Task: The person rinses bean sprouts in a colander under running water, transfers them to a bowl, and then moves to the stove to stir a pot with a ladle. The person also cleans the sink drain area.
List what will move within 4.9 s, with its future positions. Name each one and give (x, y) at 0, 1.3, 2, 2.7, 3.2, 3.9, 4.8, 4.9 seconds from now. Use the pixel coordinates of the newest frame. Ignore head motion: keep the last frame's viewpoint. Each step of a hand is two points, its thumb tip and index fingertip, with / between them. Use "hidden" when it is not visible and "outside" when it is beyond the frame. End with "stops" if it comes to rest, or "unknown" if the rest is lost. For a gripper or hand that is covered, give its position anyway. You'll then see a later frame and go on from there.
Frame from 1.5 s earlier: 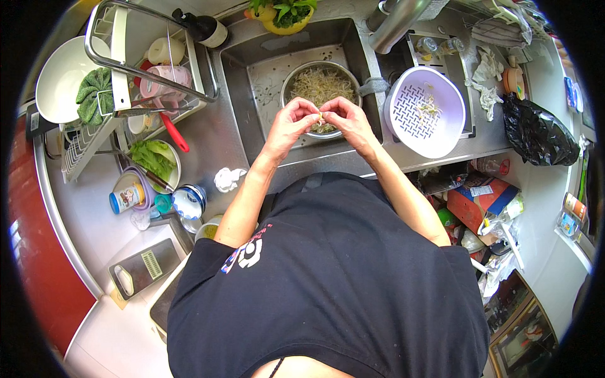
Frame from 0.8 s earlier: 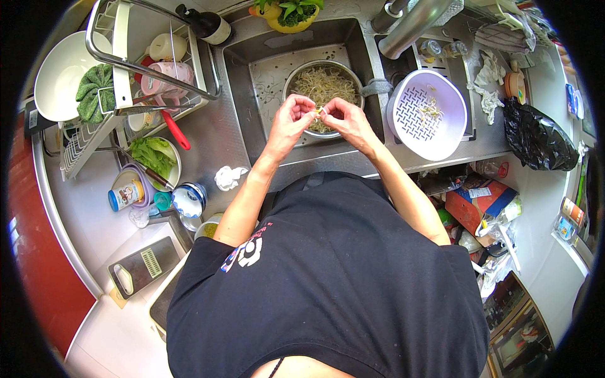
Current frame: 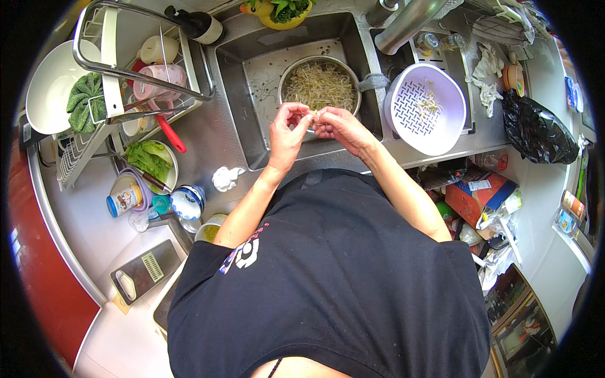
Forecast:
small pinch of bean sprouts: (315, 116) (428, 96) hidden hidden hidden hidden hidden hidden
left hand: (311, 116)/(306, 109) (272, 64)/(269, 61) (319, 68)/(316, 69) (327, 87)/(329, 84) (289, 88)/(300, 88) (310, 115)/(311, 109) (262, 96)/(263, 92) (258, 108)/(259, 104)
right hand: (317, 116)/(315, 120) (422, 100)/(422, 98) (366, 142)/(362, 130) (356, 152)/(353, 143) (334, 117)/(332, 100) (317, 114)/(316, 114) (436, 98)/(437, 90) (431, 109)/(437, 94)

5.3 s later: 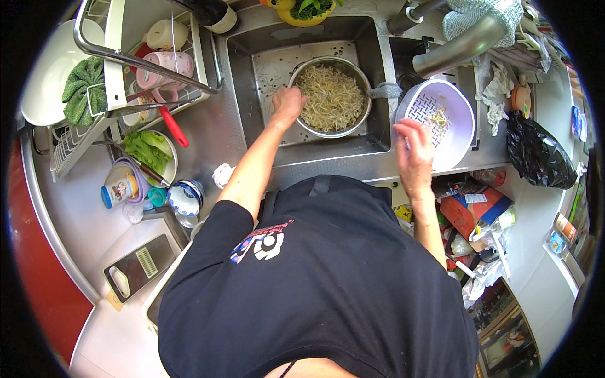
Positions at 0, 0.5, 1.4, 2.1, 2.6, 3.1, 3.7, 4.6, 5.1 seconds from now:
small pinch of bean sprouts: hidden (315, 92) (328, 108) (330, 119) (331, 112) (325, 115) (344, 118) (345, 113) (345, 111)
left hand: (304, 99)/(296, 97) (308, 92)/(307, 93) (313, 97)/(322, 105) (313, 97)/(319, 104) (318, 104)/(324, 112) (322, 112)/(322, 117) (275, 77)/(270, 74) (347, 121)/(346, 118) (342, 120)/(339, 119)
right hand: (401, 136)/(399, 126) (361, 141)/(360, 131) (332, 108)/(329, 110) (337, 110)/(328, 115) (335, 112)/(335, 117) (330, 109)/(329, 108) (353, 96)/(346, 95) (354, 93)/(349, 89) (352, 94)/(349, 89)

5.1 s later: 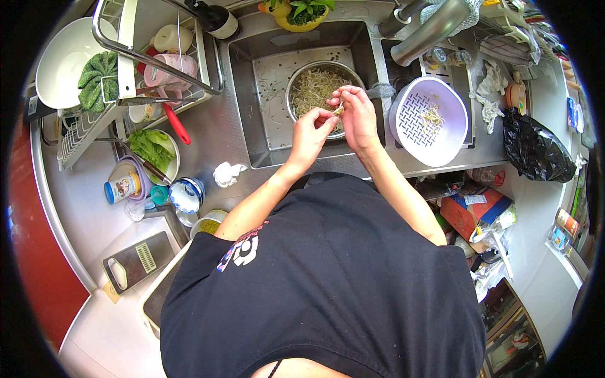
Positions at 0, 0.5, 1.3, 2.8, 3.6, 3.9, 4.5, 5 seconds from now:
left hand: (335, 118)/(334, 118) (330, 123)/(336, 124) (283, 83)/(281, 72) (321, 129)/(331, 121) (308, 93)/(315, 86) (319, 128)/(324, 118) (327, 78)/(328, 70) (325, 89)/(331, 80)
right hand: (345, 93)/(342, 88) (335, 112)/(335, 108) (347, 99)/(345, 95) (356, 144)/(352, 135) (350, 146)/(346, 139) (351, 148)/(347, 142) (355, 145)/(351, 138) (350, 130)/(347, 124)

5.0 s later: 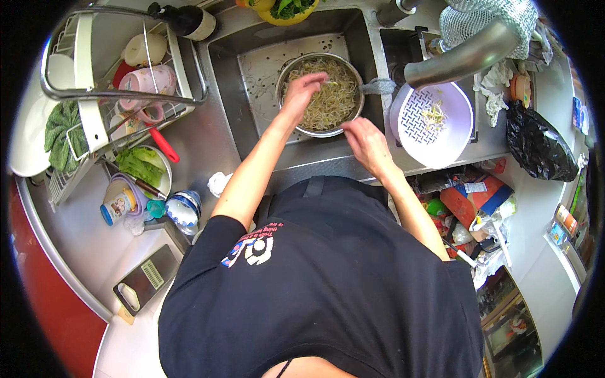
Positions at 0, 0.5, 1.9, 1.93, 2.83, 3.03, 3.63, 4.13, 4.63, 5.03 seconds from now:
left hand: (319, 86)/(325, 75) (312, 133)/(316, 117) (255, 94)/(256, 85) (254, 95)/(255, 88) (285, 108)/(285, 106) (290, 110)/(289, 112) (261, 92)/(260, 82) (263, 99)/(267, 92) (277, 99)/(280, 94) (288, 93)/(288, 91)
right hand: (349, 133)/(346, 126) (323, 125)/(327, 121) (324, 127)/(323, 112) (326, 126)/(325, 110) (329, 130)/(324, 117) (323, 126)/(318, 109) (324, 132)/(321, 126) (341, 117)/(344, 115) (355, 89)/(357, 91) (330, 105)/(331, 106)

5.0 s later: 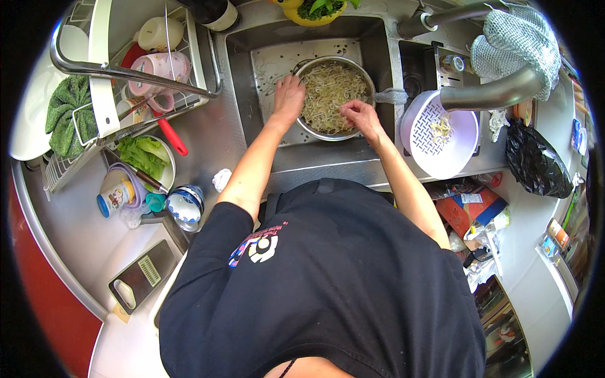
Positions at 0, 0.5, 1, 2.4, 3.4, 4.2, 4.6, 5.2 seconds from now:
large bunch of bean sprouts: (333, 95) (333, 95) (333, 95) (334, 101) (333, 93) (334, 86) (343, 90) (378, 101)
left hand: (300, 94)/(300, 92) (320, 121)/(317, 119) (316, 124)/(321, 112) (320, 95)/(321, 73) (330, 112)/(321, 84) (332, 86)/(328, 82) (338, 88)/(335, 80) (367, 95)/(362, 79)
right hand: (342, 109)/(342, 111) (324, 116)/(320, 117) (341, 124)/(337, 127) (344, 85)/(340, 65) (346, 103)/(354, 82) (341, 90)/(340, 86) (349, 92)/(348, 83) (372, 96)/(377, 81)

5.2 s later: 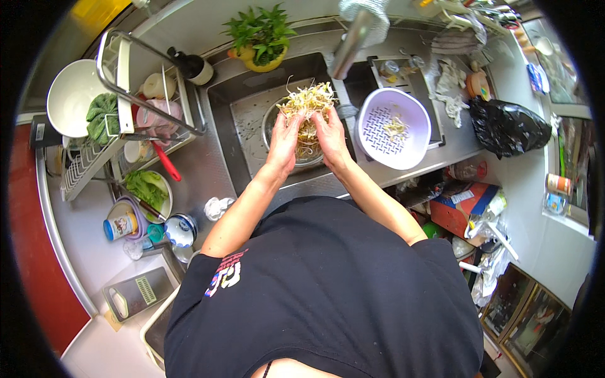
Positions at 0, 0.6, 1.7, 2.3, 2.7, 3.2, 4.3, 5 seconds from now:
large bunch of bean sprouts: (307, 110) (392, 125) (385, 120) stops
left hand: (302, 111)/(300, 102) (380, 128)/(378, 112) (388, 171)/(396, 164) (353, 145)/(350, 134) (356, 125)/(355, 123) (393, 133)/(393, 125) (357, 123)/(359, 124) (308, 114)/(312, 114)
right hand: (313, 114)/(316, 102) (392, 133)/(400, 122) (381, 103)/(387, 103) (403, 118)/(402, 118) (407, 125)/(404, 119) (403, 134)/(400, 132) (386, 116)/(387, 112) (401, 118)/(403, 114)

